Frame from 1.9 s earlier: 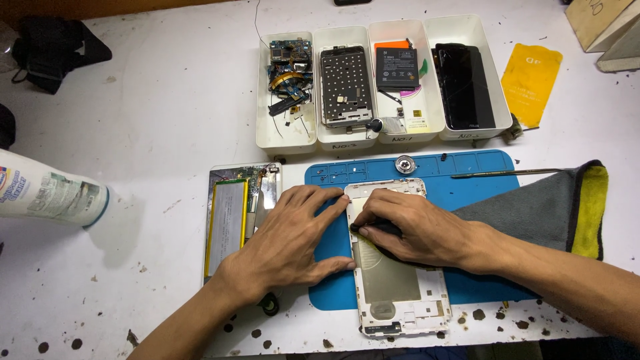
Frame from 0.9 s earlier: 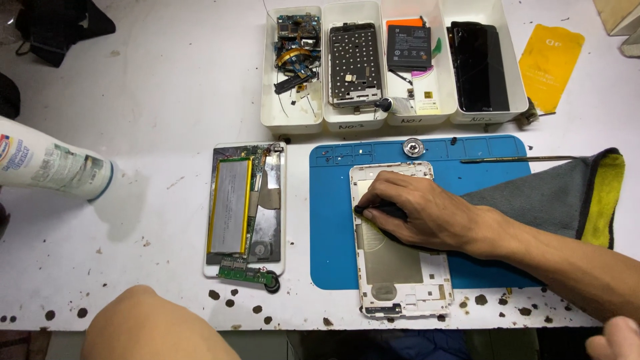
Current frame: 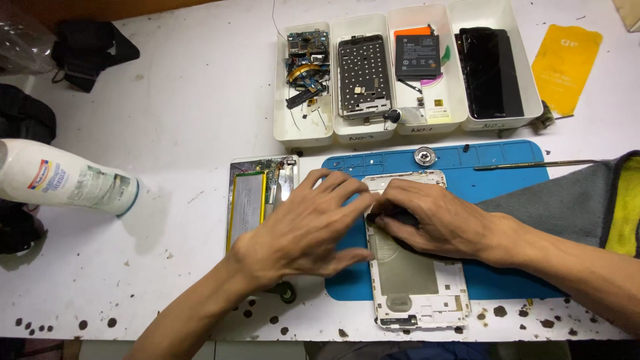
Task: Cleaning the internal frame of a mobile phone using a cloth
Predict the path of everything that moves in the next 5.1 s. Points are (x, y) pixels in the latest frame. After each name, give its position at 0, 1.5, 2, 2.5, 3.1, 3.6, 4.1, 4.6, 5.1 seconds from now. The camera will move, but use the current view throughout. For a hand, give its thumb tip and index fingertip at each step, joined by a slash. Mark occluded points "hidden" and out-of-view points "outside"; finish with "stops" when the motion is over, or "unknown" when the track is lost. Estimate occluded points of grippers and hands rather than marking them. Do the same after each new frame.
grey and yellow cleaning cloth: (555, 206) (547, 206) (541, 205) stops
left hand: (371, 257)/(378, 202) (371, 260)/(365, 186) stops
right hand: (378, 222)/(376, 215) (384, 217)/(376, 219) (379, 226)/(372, 212) (384, 213)/(383, 213) stops

